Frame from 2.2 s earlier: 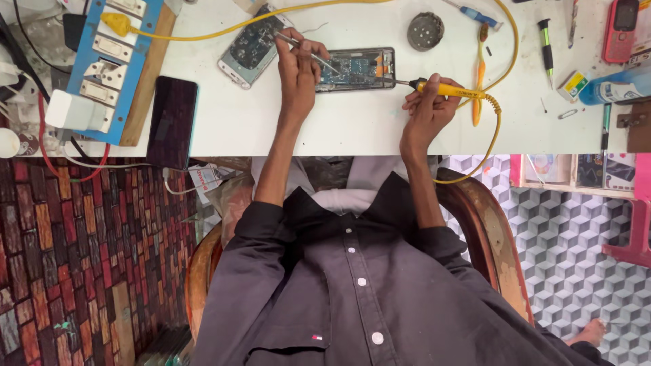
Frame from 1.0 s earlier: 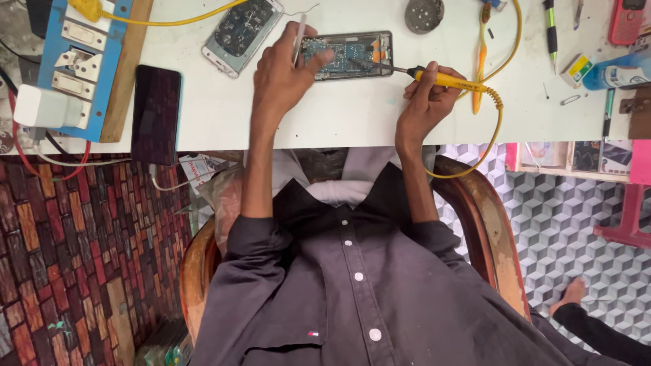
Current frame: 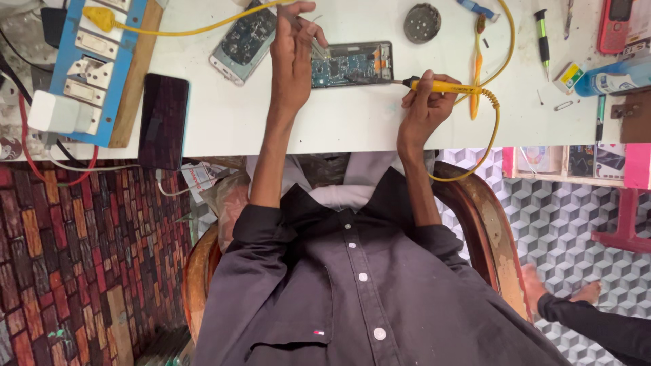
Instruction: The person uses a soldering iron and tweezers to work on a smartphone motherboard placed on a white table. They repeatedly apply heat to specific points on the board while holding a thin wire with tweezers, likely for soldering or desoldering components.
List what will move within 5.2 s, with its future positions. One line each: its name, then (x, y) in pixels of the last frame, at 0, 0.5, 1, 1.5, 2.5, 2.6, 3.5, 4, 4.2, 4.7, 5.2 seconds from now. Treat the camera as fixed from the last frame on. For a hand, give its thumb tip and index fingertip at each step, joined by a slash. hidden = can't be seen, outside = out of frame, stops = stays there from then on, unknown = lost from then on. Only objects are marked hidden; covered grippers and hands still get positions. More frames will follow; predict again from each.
yellow soldering iron: (431, 85) (442, 84) (442, 80) (443, 84) (442, 85) (442, 84) (443, 83) (442, 82) (441, 84) (446, 84) (457, 78)
metal tweezers: (305, 33) (318, 37) (319, 37) (325, 46) (321, 48) (324, 47) (324, 41) (322, 44) (325, 45) (336, 38) (339, 40)
left hand: (310, 23)/(313, 0) (327, 33)/(334, 16) (326, 28)/(333, 14) (329, 32)/(334, 18) (329, 40)/(339, 37) (330, 40)/(340, 36) (335, 35)/(344, 36) (325, 36)/(336, 35) (328, 34)/(338, 35) (342, 27)/(350, 37) (341, 16)/(346, 28)
right hand: (430, 74)/(429, 79) (439, 72)/(438, 77) (438, 69)/(440, 73) (441, 73)/(441, 77) (440, 74)/(439, 78) (440, 75)/(440, 78) (441, 72)/(441, 76) (439, 73)/(438, 76) (438, 74)/(439, 77) (443, 73)/(444, 76) (452, 67)/(452, 70)

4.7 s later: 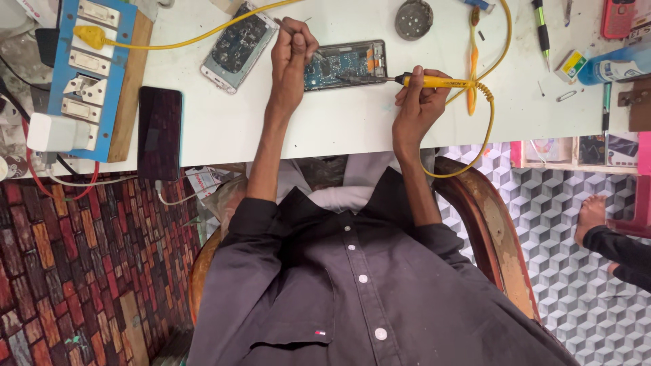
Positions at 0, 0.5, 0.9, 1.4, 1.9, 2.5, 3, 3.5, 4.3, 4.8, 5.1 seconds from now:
yellow soldering iron: (423, 81) (433, 75) (438, 82) (440, 79) (430, 85) (430, 87) (429, 87) (432, 88) (430, 86) (429, 93) (428, 95)
metal tweezers: (296, 38) (301, 40) (305, 37) (305, 37) (292, 48) (299, 41) stops
left hand: (299, 26)/(312, 36) (300, 14)/(309, 26) (302, 12)/(310, 21) (308, 23)/(314, 22) (291, 29)/(301, 30) (301, 25)/(314, 26) (309, 37)/(316, 44) (315, 38)/(321, 36) (309, 29)/(313, 32) (306, 32)/(313, 34) (306, 35)/(313, 35)
right hand: (419, 70)/(421, 73) (427, 63)/(428, 66) (434, 68)/(436, 72) (434, 65)/(433, 70) (426, 71)/(427, 76) (425, 76)/(426, 81) (425, 77)/(425, 81) (428, 77)/(428, 83) (425, 76)/(426, 81) (425, 81)/(427, 86) (424, 84)/(427, 89)

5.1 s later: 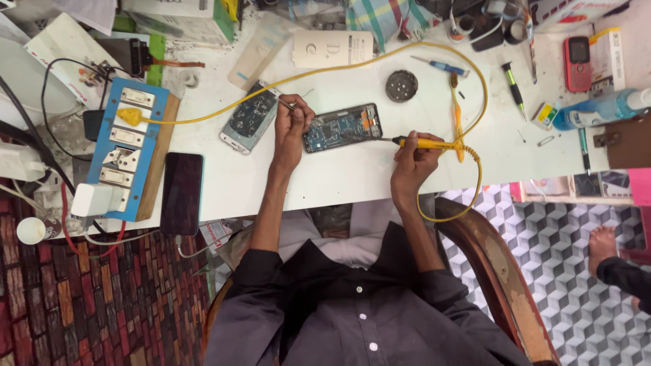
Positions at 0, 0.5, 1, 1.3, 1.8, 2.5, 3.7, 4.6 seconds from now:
left hand: (299, 102)/(306, 101) (302, 99)/(310, 104) (316, 111)/(319, 98) (312, 112)/(282, 83) (307, 111)/(280, 84) (306, 112)/(280, 88) (306, 111)/(281, 83) (311, 109)/(284, 81)

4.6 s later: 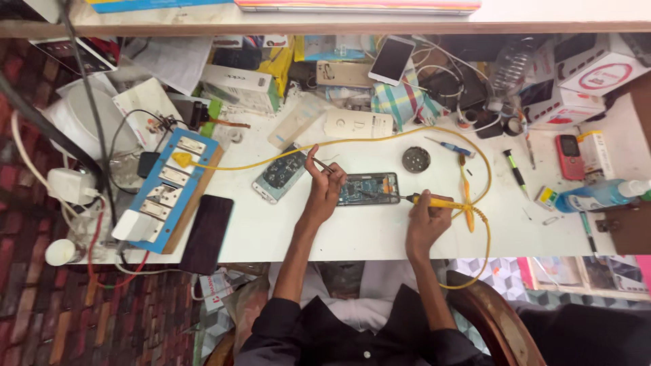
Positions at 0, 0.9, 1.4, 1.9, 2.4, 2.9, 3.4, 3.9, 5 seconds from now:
left hand: (340, 166)/(319, 140) (341, 165)/(319, 142) (339, 166)/(321, 143) (339, 167)/(322, 145) (338, 168)/(320, 145) (337, 172)/(322, 148) (338, 171)/(322, 148) (337, 173)/(321, 150) (339, 174)/(323, 153)

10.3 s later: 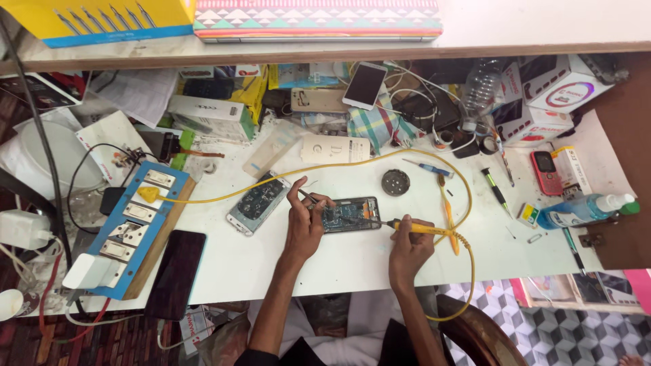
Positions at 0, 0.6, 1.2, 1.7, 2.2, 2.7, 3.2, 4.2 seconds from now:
metal tweezers: (313, 199) (306, 198) (303, 201) (302, 200) (305, 200) (303, 196) stops
left hand: (323, 202)/(306, 178) (315, 202)/(291, 174) (315, 203)/(291, 181) (315, 201)/(291, 179) (316, 204)/(291, 177) (313, 200)/(282, 172) (313, 197)/(278, 171) (313, 198)/(282, 174)

